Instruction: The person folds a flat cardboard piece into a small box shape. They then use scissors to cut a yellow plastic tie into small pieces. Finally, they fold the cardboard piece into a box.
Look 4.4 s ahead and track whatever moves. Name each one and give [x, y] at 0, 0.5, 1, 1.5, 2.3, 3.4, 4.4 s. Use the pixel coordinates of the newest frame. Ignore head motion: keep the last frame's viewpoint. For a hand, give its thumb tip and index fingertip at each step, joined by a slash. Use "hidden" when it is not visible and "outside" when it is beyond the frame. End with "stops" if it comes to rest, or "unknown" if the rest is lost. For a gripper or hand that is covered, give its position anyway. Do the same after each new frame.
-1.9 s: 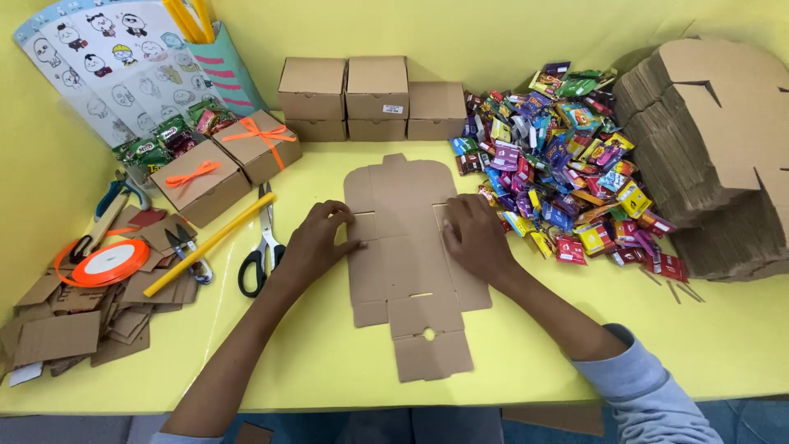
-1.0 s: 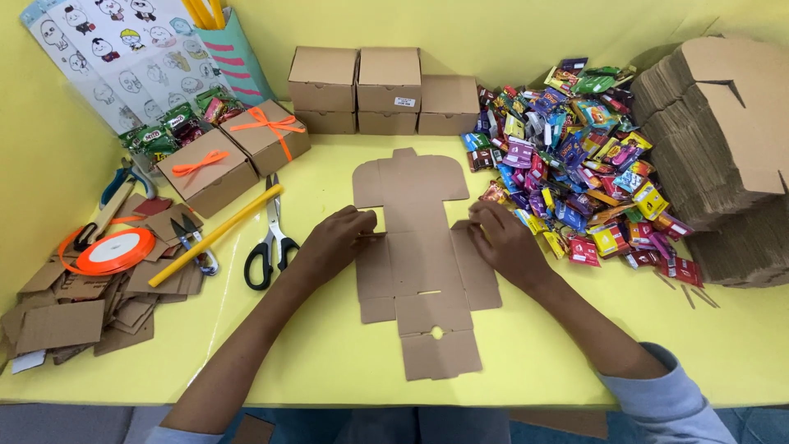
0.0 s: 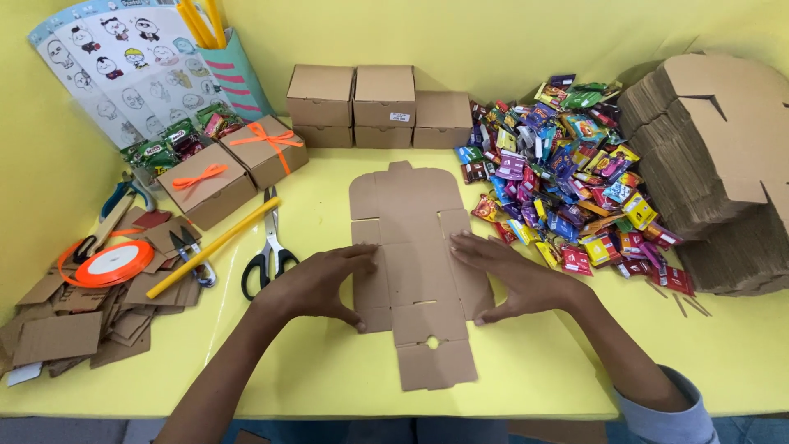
flat die-cut cardboard box blank: [418, 269] [417, 270] [416, 275] [417, 278] [416, 273] [412, 254] [418, 257]
left hand: [360, 333]/[368, 280] [357, 334]/[376, 290] [361, 301]/[366, 292] [362, 277]/[363, 278] [363, 276]/[366, 274] [361, 272]/[364, 272] [380, 207]/[352, 180]
right hand: [475, 325]/[447, 252] [472, 293]/[456, 274] [465, 300]/[447, 260] [446, 387]/[433, 343] [419, 342]/[421, 308] [411, 266]/[425, 263] [436, 210]/[449, 183]

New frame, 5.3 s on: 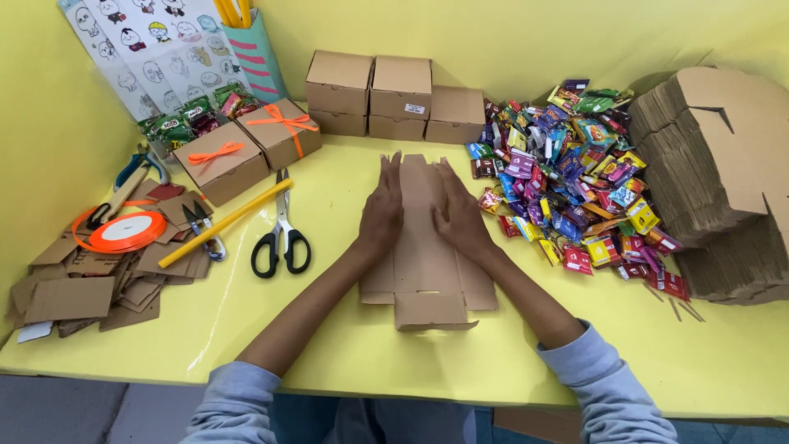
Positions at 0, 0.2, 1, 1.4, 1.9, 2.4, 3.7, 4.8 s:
left hand: [389, 210]/[399, 152] [400, 208]/[410, 161] [382, 196]/[358, 156] [383, 197]/[383, 167] [418, 237]/[362, 156] [414, 240]/[346, 162] [411, 245]/[404, 204] [407, 241]/[402, 202]
right hand: [437, 209]/[432, 165] [427, 213]/[428, 163] [463, 202]/[488, 154] [454, 201]/[465, 176] [459, 188]/[464, 180] [479, 193]/[486, 188] [409, 226]/[425, 189] [434, 224]/[450, 187]

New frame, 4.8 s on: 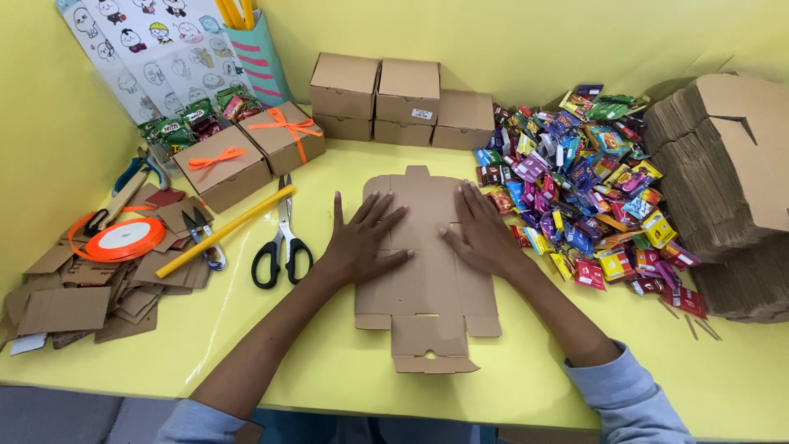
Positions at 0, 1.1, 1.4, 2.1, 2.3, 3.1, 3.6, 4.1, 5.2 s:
large black-handled scissors: [285, 231] [285, 231] [285, 231] [282, 230] [285, 228] [334, 223] [357, 223] [353, 239] [334, 248]
long yellow plastic stick: [226, 231] [226, 231] [220, 231] [226, 228] [223, 222] [215, 219] [206, 220] [209, 225] [219, 233]
left hand: [411, 252]/[407, 212] [384, 235]/[387, 207] [294, 197]/[282, 192] [287, 187]/[285, 174] [285, 183]/[283, 167] [269, 162]/[284, 154] [288, 168]/[300, 172] [304, 194]/[307, 192] [315, 212]/[316, 216]
right hand: [440, 235]/[457, 196] [434, 242]/[438, 210] [406, 251]/[400, 239] [267, 274]/[287, 231] [260, 280]/[300, 228] [341, 242]/[336, 242] [352, 244]/[348, 234] [359, 255]/[336, 266] [325, 273]/[330, 288]

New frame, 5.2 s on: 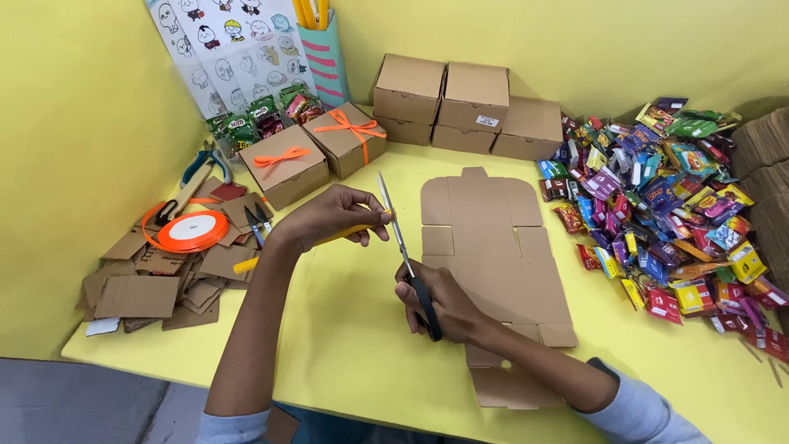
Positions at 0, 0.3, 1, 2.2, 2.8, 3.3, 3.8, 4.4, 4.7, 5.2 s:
left hand: [388, 220]/[387, 223] [389, 219]/[388, 221] [389, 221]/[389, 223] [390, 226]/[390, 225] [387, 216]/[387, 212] [386, 212]/[381, 205] [387, 214]/[381, 206] stops

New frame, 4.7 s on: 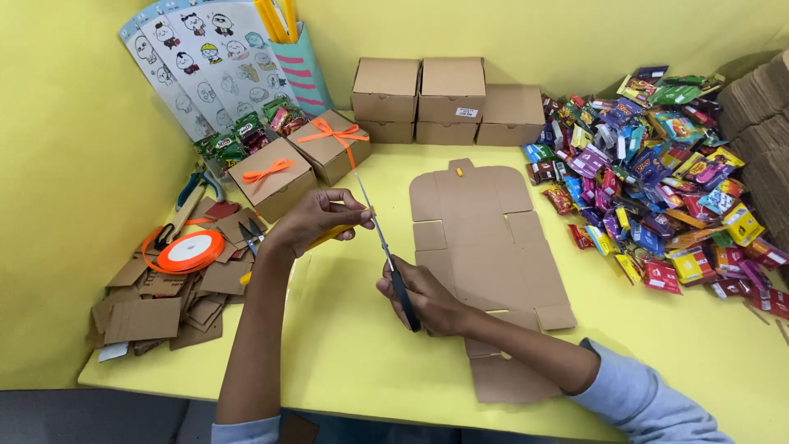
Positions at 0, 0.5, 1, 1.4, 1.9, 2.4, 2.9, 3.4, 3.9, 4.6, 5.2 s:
left hand: [372, 218]/[364, 213] [370, 219]/[365, 214] [376, 225]/[371, 221] [374, 224]/[370, 220] [377, 226]/[372, 222] [381, 226]/[378, 222] [381, 228]/[377, 223] [379, 215]/[373, 212] [370, 211]/[367, 203] [371, 214]/[362, 208] [372, 219]/[365, 212]

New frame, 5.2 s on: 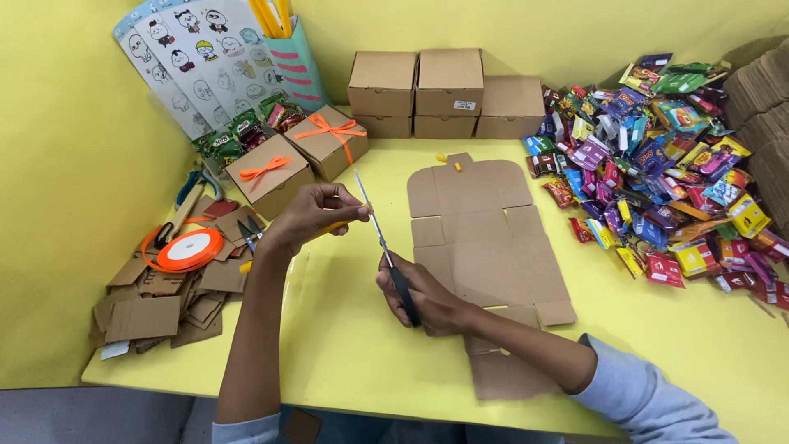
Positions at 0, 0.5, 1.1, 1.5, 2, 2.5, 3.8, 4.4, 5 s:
left hand: [368, 215]/[361, 208] [368, 214]/[361, 207] [367, 213]/[364, 208] [373, 211]/[362, 216] [371, 213]/[359, 217] [373, 217]/[357, 223] [374, 219]/[371, 213] [377, 220]/[364, 224] [378, 217]/[367, 221]

